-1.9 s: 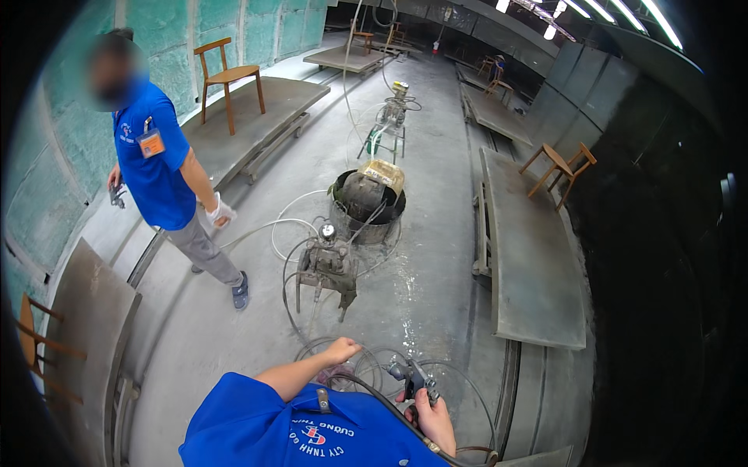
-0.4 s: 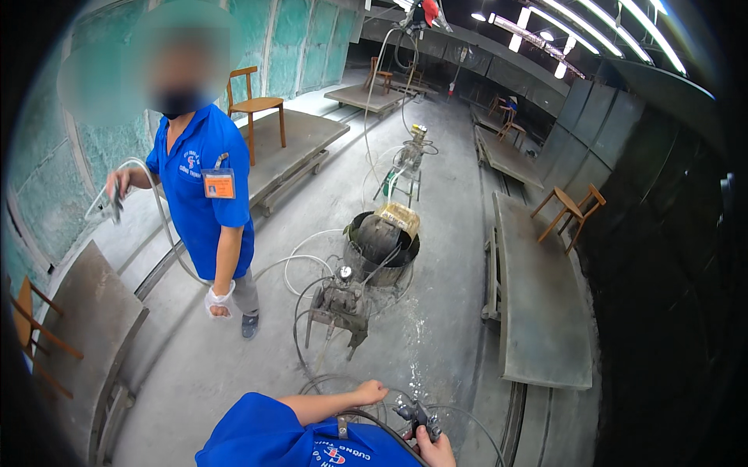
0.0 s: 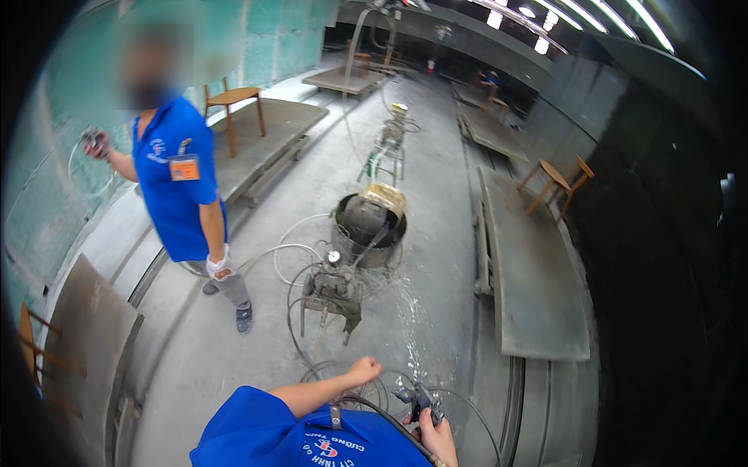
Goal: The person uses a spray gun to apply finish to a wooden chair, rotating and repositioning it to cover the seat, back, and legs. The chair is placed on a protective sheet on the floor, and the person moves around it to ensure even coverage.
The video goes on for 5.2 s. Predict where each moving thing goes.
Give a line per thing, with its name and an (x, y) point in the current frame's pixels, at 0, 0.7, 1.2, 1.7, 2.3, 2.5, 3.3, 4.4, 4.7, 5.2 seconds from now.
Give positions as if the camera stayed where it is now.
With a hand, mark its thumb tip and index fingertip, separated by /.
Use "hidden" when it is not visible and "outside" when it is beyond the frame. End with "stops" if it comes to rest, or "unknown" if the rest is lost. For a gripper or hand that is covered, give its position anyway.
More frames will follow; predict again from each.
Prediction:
metal spray gun: (418, 399) (427, 412) (423, 407) (410, 393) (402, 383) (382, 375) (431, 409) (414, 393) (427, 401) (418, 395)
dark spray gun hose: (383, 416) (386, 427) (393, 428) (404, 437) (378, 408) (363, 401) (448, 466) (376, 416) (387, 419) (380, 411)
left hand: (383, 366)/(376, 373) (417, 371)/(408, 381) (345, 355)/(299, 352) (347, 353)/(308, 350) (163, 251)/(152, 281) (137, 236)/(130, 267) (302, 377)/(290, 354) (156, 322)/(168, 320) (328, 355)/(330, 361) (295, 373)/(295, 379)
right hand: (426, 406)/(410, 420) (430, 417)/(413, 427) (426, 415)/(413, 424) (411, 399)/(399, 413) (407, 389)/(398, 407) (384, 384)/(381, 398) (421, 401)/(406, 415) (420, 398)/(410, 414) (432, 405)/(423, 413) (427, 400)/(413, 409)

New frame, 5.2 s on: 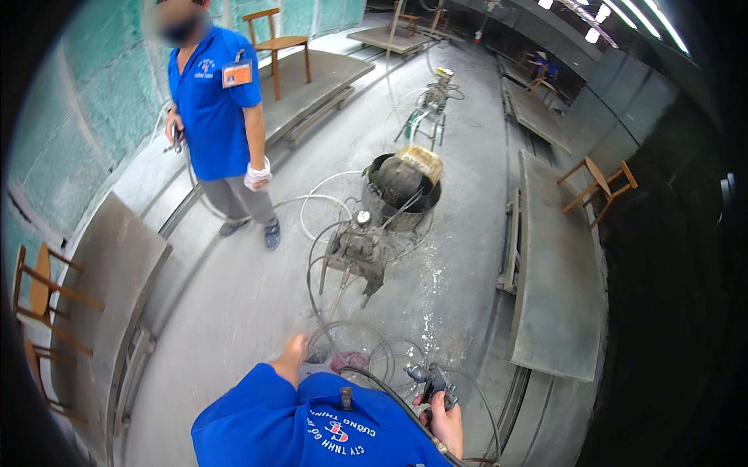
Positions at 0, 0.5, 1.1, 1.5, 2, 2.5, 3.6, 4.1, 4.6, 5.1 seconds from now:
metal spray gun: (434, 382) (438, 390) (438, 400) (437, 400) (431, 387) (435, 392) (435, 391) (419, 416) (485, 461) (516, 435)
dark spray gun hose: (392, 393) (405, 411) (393, 403) (396, 405) (396, 403) (425, 440) (402, 410) (394, 441) (381, 456) (424, 441)
left hand: (307, 335)/(307, 341) (329, 316)/(324, 317) (318, 336)/(315, 337) (359, 254)/(349, 260) (334, 370)/(278, 371) (410, 382)/(364, 378) (331, 337)/(332, 342) (360, 360)/(367, 362) (368, 403)/(370, 407) (389, 393)/(384, 390)
right hand: (442, 390)/(424, 395) (437, 398)/(420, 409) (441, 407)/(423, 417) (442, 397)/(424, 408) (436, 396)/(417, 408) (437, 396)/(419, 409) (437, 395)/(416, 407) (418, 424)/(405, 430) outside (522, 439)/(499, 450)

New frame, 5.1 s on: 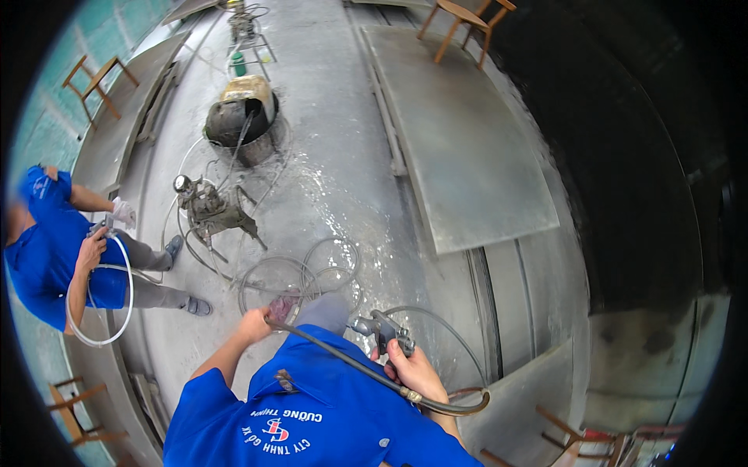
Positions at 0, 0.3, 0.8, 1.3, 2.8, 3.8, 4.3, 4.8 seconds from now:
metal spray gun: (386, 333) (400, 251) (390, 147) (413, 67) (391, 10) (385, 19) (375, 19) (379, 16)
dark spray gun hose: (345, 357) (364, 314) (378, 221) (384, 134) (356, 70) (356, 9) stops
light wooden chair: (464, 16) (464, 16) (464, 16) (464, 16) (464, 16) (464, 16) (454, 30) (411, 6)
left hand: (273, 322)/(269, 321) (295, 308)/(294, 305) (320, 228)/(316, 225) (342, 159)/(337, 159) (317, 56)/(317, 56) (420, 18)/(418, 31) (438, 35)/(439, 30) (395, 26)/(391, 32)
right hand: (392, 340)/(376, 358) (407, 252)/(397, 278) (398, 141)/(391, 162) (414, 57)/(414, 76) (391, 8)/(387, 17) (384, 14)/(376, 21) (375, 13)/(367, 21) (376, 12)/(367, 18)

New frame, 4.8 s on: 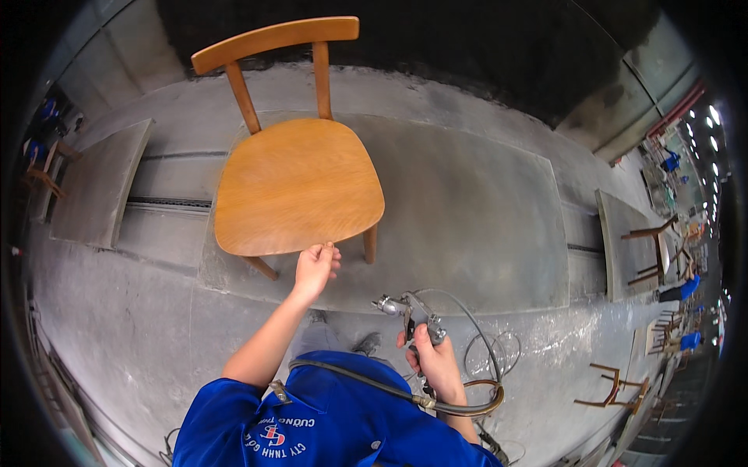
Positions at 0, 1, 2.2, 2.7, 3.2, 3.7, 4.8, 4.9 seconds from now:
metal spray gun: (415, 315) (404, 306) (475, 327) (472, 320) (471, 315) (439, 311) (385, 310) (383, 312)
dark spray gun hose: (356, 376) (310, 351) (312, 352) (313, 344) (310, 343) (304, 342) (277, 338) (278, 339)
light wooden chair: (298, 181) (317, 186) (315, 185) (318, 179) (319, 179) (319, 180) (311, 180) (311, 180)
left hand: (330, 243)/(338, 255) (251, 191)/(246, 177) (284, 262)/(294, 225) (286, 258)/(295, 220) unknown
right hand: (419, 324)/(403, 340) (406, 319)/(392, 322) (472, 359)/(456, 327) (477, 349)/(458, 316) (473, 339)/(454, 315) (442, 346)/(425, 313) (390, 351)/(380, 311) (382, 343)/(375, 313)

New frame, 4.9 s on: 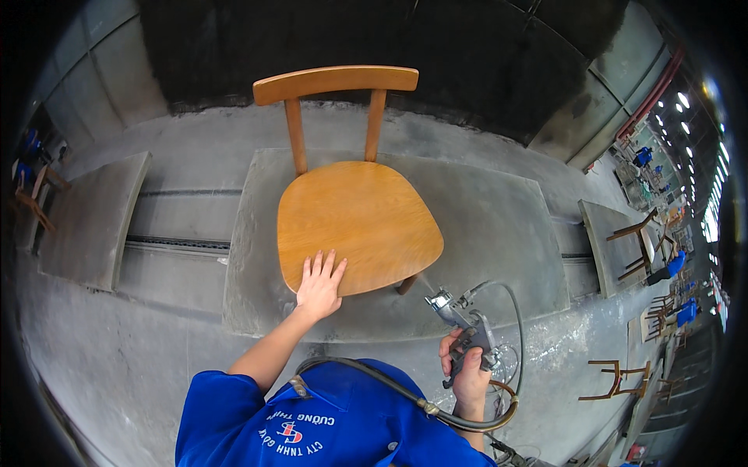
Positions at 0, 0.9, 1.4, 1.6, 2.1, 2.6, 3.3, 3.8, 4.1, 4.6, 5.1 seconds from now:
metal spray gun: (465, 328) (497, 346) (470, 389) (466, 415) (553, 301) (541, 301) (563, 267) (553, 286) (547, 299) (537, 326) (516, 322)
dark spray gun hose: (372, 372) (348, 379) (367, 391) (358, 385) (493, 326) (501, 331) (520, 313) (491, 325) (439, 341) (411, 356) (462, 369)
light wooden chair: (356, 222) (358, 221) (371, 159) (379, 147) (379, 139) (352, 137) (382, 138) (374, 131) (373, 130) (373, 129) (393, 140)
left hand: (337, 295)/(344, 260) (335, 283)/(344, 252) (321, 172)/(324, 155) (328, 153)/(324, 139) (305, 149)/(302, 134) (273, 154)/(272, 139) (287, 163)/(290, 142) (301, 194)/(287, 198) (313, 206)/(305, 203) (317, 206)/(311, 201) (327, 201)/(318, 200)
right hand: (476, 350)/(452, 332) (493, 366)/(480, 347) (470, 406)/(451, 393) (473, 419)/(450, 416) (573, 304)/(537, 303) (551, 294)/(531, 307) (579, 270)/(553, 271) (580, 295)/(539, 299) (564, 319)/(528, 312) (544, 347)/(516, 329) (516, 330)/(499, 338)

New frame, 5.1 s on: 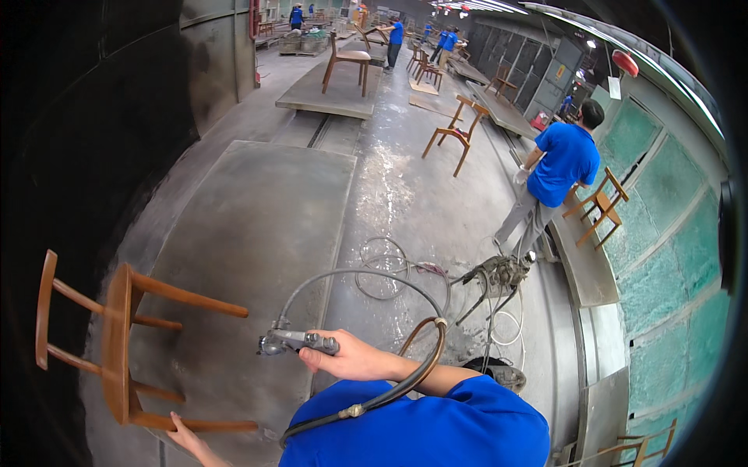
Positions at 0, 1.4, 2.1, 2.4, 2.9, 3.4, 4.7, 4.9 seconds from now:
metal spray gun: (294, 342) (358, 363) (439, 304) (454, 291) (399, 234) (327, 236) (374, 186) (371, 189)
dark spray gun hose: (321, 421) (367, 410) (442, 378) (445, 370) (373, 358) (319, 356) (351, 264) (352, 256)
light wooden chair: (119, 342) (194, 294) (194, 294) (194, 294) (194, 294) (189, 288) (221, 196) (228, 197)
left hand: (170, 412)/(170, 417) (268, 373)/(269, 371) (372, 459)/(374, 458) (343, 437)/(343, 436) (271, 420)/(278, 417) (171, 340)/(178, 338) (165, 287)/(156, 290) (164, 274)/(157, 277)
right hand: (299, 353)/(307, 361) (361, 366)/(373, 383) (447, 306)/(439, 316) (462, 293)/(439, 288) (404, 240)/(389, 231) (335, 243)/(325, 233) (381, 181)/(373, 201) (373, 188)/(364, 197)

